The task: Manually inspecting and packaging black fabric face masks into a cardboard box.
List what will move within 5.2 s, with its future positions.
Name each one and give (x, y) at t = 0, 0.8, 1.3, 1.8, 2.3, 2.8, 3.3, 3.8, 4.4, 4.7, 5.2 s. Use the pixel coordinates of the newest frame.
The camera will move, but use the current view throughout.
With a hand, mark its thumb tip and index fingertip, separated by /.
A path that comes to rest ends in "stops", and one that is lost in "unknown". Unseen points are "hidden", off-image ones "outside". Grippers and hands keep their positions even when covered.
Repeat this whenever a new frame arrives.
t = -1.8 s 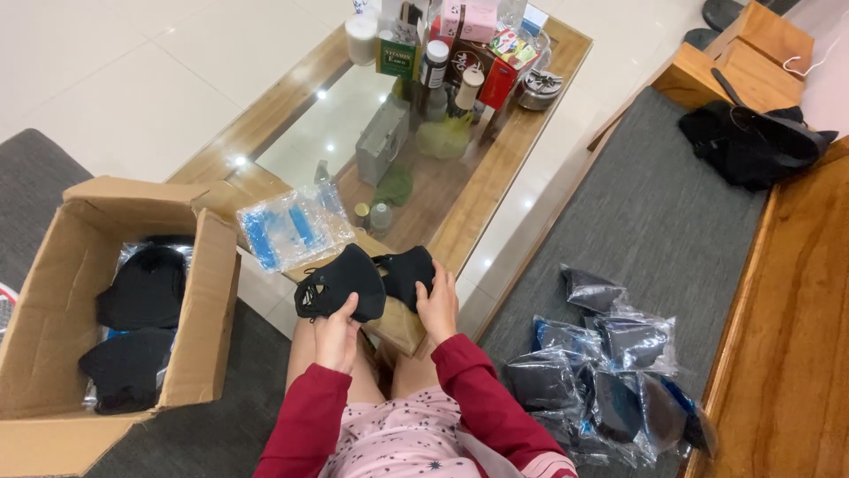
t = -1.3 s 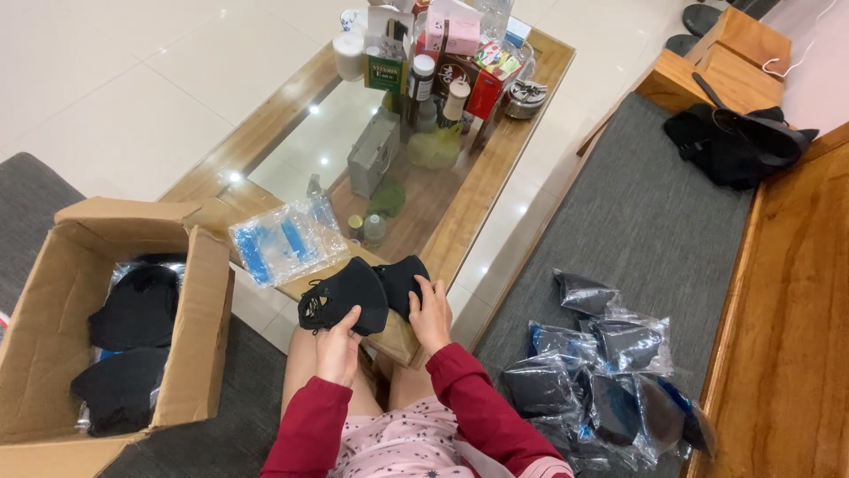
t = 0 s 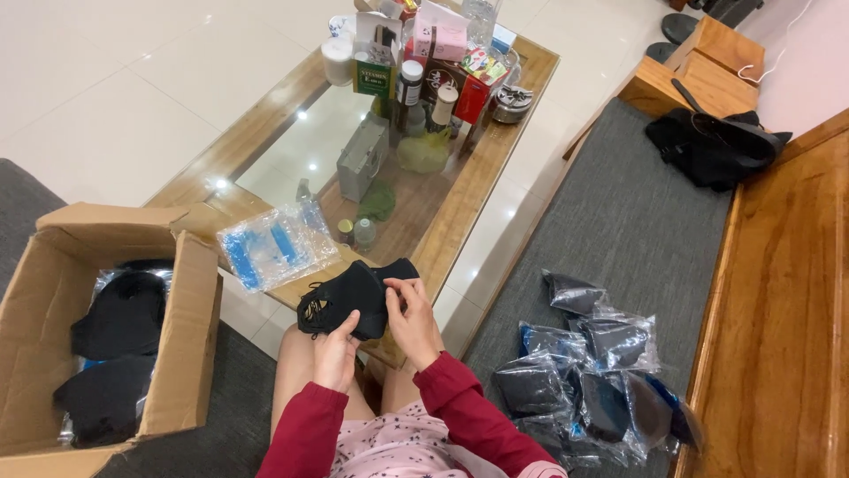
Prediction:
stack of black fabric masks: (345, 303) (346, 300) (338, 303) (340, 305) (335, 307) (300, 302) (317, 303) (326, 305) (332, 304) stops
black fabric mask: (348, 301) (348, 301) (348, 298) (347, 299) (357, 290) (381, 292) (384, 292) (392, 288) stops
black fabric mask: hidden hidden hidden hidden hidden (303, 301) (320, 302) (328, 303) (335, 303) stops
left hand: (360, 305)/(342, 302) (363, 302)/(348, 298) (365, 303)/(348, 300) (368, 304)/(355, 296) (356, 305)/(349, 296) (310, 312)/(305, 301) (326, 314)/(322, 302) (335, 316)/(332, 304) (341, 317)/(339, 304) (347, 317)/(346, 303) (349, 315)/(349, 304)
right hand: (391, 291)/(384, 284) (378, 303)/(384, 275) (371, 307)/(371, 298) (382, 298)/(380, 295) (394, 289)/(394, 288) (403, 293)/(407, 291) (397, 298)/(408, 276) (392, 305)/(401, 286) (395, 296)/(400, 281) (382, 296)/(381, 279) (369, 309)/(377, 280)

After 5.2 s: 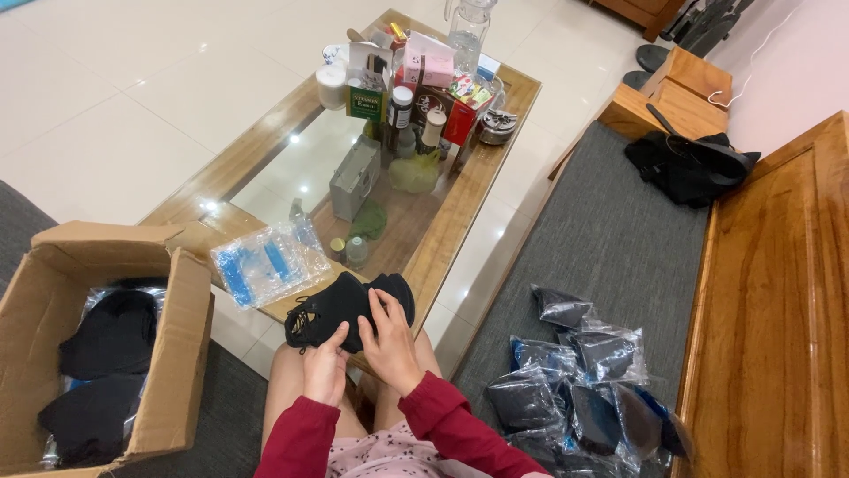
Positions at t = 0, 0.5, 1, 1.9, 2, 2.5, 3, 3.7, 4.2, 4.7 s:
stack of black fabric masks: (330, 316) (325, 318) (328, 320) (309, 318) (312, 319) (321, 320) (324, 318) (327, 319) (339, 321) (343, 319)
black fabric mask: (333, 315) (337, 308) (340, 306) (376, 304) (376, 303) (384, 298) stops
black fabric mask: hidden hidden hidden (312, 317) (315, 318) (323, 319) (327, 317) (329, 317) (341, 320) (346, 314)
left hand: (342, 329)/(342, 318) (345, 328)/(344, 317) (347, 328)/(345, 314) (318, 329)/(313, 316) (321, 330)/(319, 319) (329, 331)/(326, 318) (333, 331)/(330, 318) (333, 328)/(331, 315) (355, 322)/(340, 313) (365, 326)/(349, 320)
right hand: (363, 321)/(370, 292) (362, 322)/(365, 311) (374, 311)/(374, 306) (393, 311)/(396, 307) (393, 310)/(399, 303) (372, 329)/(379, 300) (371, 329)/(377, 301) (390, 308)/(388, 289) (394, 294)/(384, 277) (375, 296)/(374, 269)

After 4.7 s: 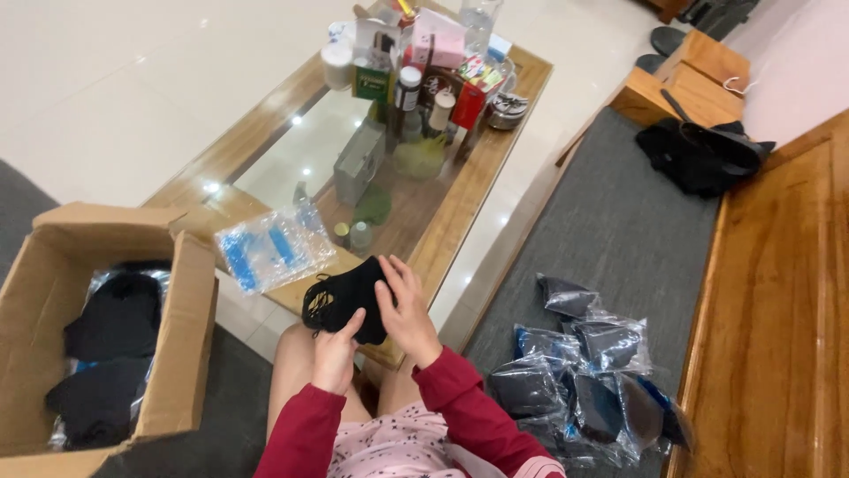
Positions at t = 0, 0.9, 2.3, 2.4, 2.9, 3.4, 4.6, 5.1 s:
stack of black fabric masks: (346, 304) (332, 306) (324, 303) (327, 304) (329, 305) (329, 305) (331, 306) (337, 307)
black fabric mask: (350, 300) (367, 292) (388, 290) stops
left hand: (369, 312)/(353, 305) (346, 314)/(343, 301) (333, 315)/(325, 300) (335, 315)/(329, 301) (339, 317)/(331, 302) (337, 315)/(331, 301) (338, 314)/(333, 299) (348, 316)/(347, 302)
right hand: (380, 283)/(379, 255) (384, 292)/(382, 281) (391, 304)/(401, 284) (391, 304)/(401, 284) (391, 305)/(401, 286) (392, 306)/(402, 287) (396, 303)/(402, 283) (374, 302)/(374, 281)

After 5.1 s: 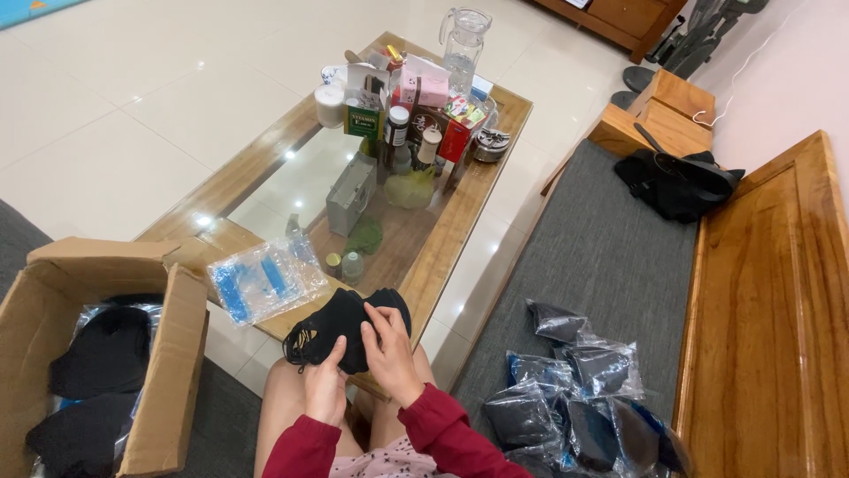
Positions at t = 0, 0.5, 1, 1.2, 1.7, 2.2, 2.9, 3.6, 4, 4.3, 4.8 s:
stack of black fabric masks: (329, 335) (324, 336) (327, 337) (297, 333) (292, 334) (301, 334) (309, 333) (326, 335) (322, 337) (322, 338) (310, 336)
black fabric mask: (332, 332) (336, 326) (341, 316) (356, 308) (369, 319) (372, 321) (384, 312) stops
black fabric mask: hidden hidden hidden hidden (295, 333) (303, 332) (312, 332) (328, 334) (331, 331) (336, 328) (339, 326)
left hand: (340, 343)/(339, 329) (338, 343)/(338, 333) (342, 345)/(342, 335) (311, 342)/(307, 330) (300, 342)/(295, 332) (310, 343)/(305, 332) (317, 342)/(313, 331) (336, 345)/(334, 334) (335, 346)/(332, 336) (339, 345)/(337, 337) (323, 343)/(323, 334)
right hand: (365, 328)/(366, 307) (356, 338)/(362, 328) (370, 326)/(369, 320) (379, 315)/(378, 309) (387, 325)/(395, 315) (388, 326)/(397, 309) (388, 327)/(394, 311) (362, 329)/(363, 310) (356, 338)/(358, 313) (355, 339)/(360, 328) (369, 326)/(365, 319)

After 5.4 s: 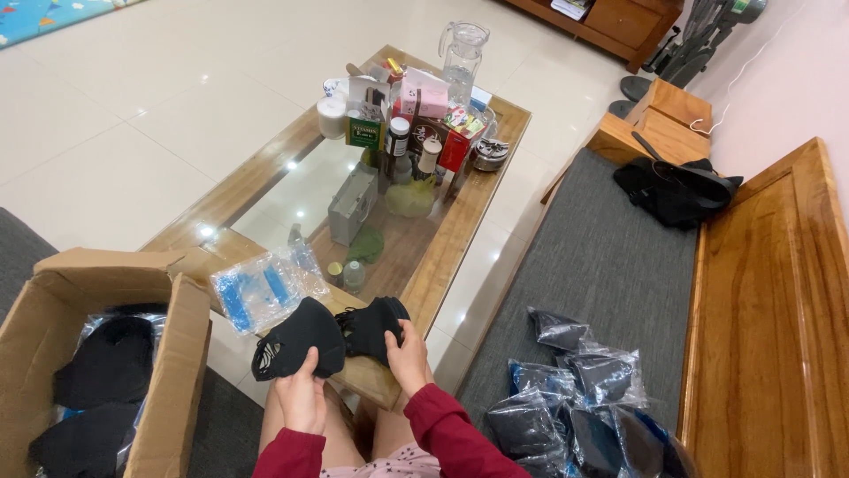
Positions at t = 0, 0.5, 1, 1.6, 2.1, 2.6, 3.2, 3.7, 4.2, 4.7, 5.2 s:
stack of black fabric masks: (301, 344) (310, 348) (298, 353) (318, 367) (330, 356) (328, 364) (331, 365) (333, 366) (307, 368) (310, 366) (321, 369)
black fabric mask: (304, 343) (312, 347) (299, 352) (320, 366) (333, 355) (330, 363) (333, 365) (346, 356) (373, 330) stops
left hand: (310, 353)/(306, 342) (317, 359)/(312, 346) (303, 364)/(303, 350) (325, 378)/(324, 364) (340, 369)/(337, 352) (341, 366)/(330, 355) (349, 371)/(336, 357) (351, 376)/(355, 366) (317, 378)/(318, 366) (321, 378)/(321, 370) (332, 381)/(329, 367)
right hand: (390, 334)/(399, 323) (391, 333)/(402, 316) (392, 333)/(404, 314) (388, 336)/(393, 317) (384, 343)/(388, 324) (388, 344)/(390, 327) (370, 368)/(370, 338) (370, 372)/(372, 358) (391, 337)/(390, 335) (396, 338)/(405, 321) (391, 343)/(392, 327)

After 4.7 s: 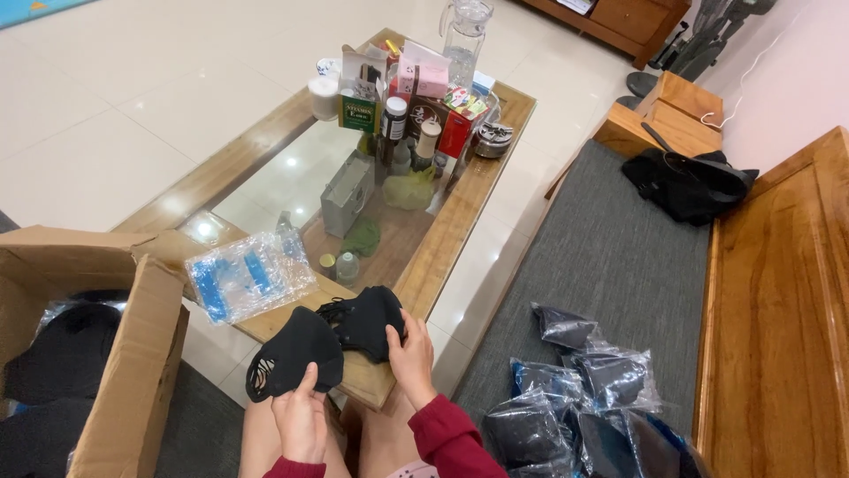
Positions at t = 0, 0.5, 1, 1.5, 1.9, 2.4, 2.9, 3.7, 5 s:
stack of black fabric masks: (297, 357) (309, 360) (317, 357) (320, 359) (319, 363) (335, 370) (317, 363) (284, 366) (317, 366)
black fabric mask: (300, 356) (312, 359) (319, 356) (323, 357) (321, 361) (338, 367) (329, 353) (364, 322) (371, 324)
left hand: (309, 369)/(310, 361) (321, 373)/(318, 359) (326, 373)/(327, 360) (328, 372)/(328, 358) (328, 369)/(321, 358) (347, 381)/(345, 367) (330, 370)/(333, 363) (296, 378)/(301, 375) (327, 380)/(327, 368)
right hand: (391, 329)/(401, 312) (385, 335)/(387, 317) (385, 335)/(387, 319) (386, 335)/(390, 318) (378, 329)/(375, 312) (362, 337)/(360, 319) (352, 370)/(354, 357) (393, 336)/(393, 328) (387, 342)/(394, 320)

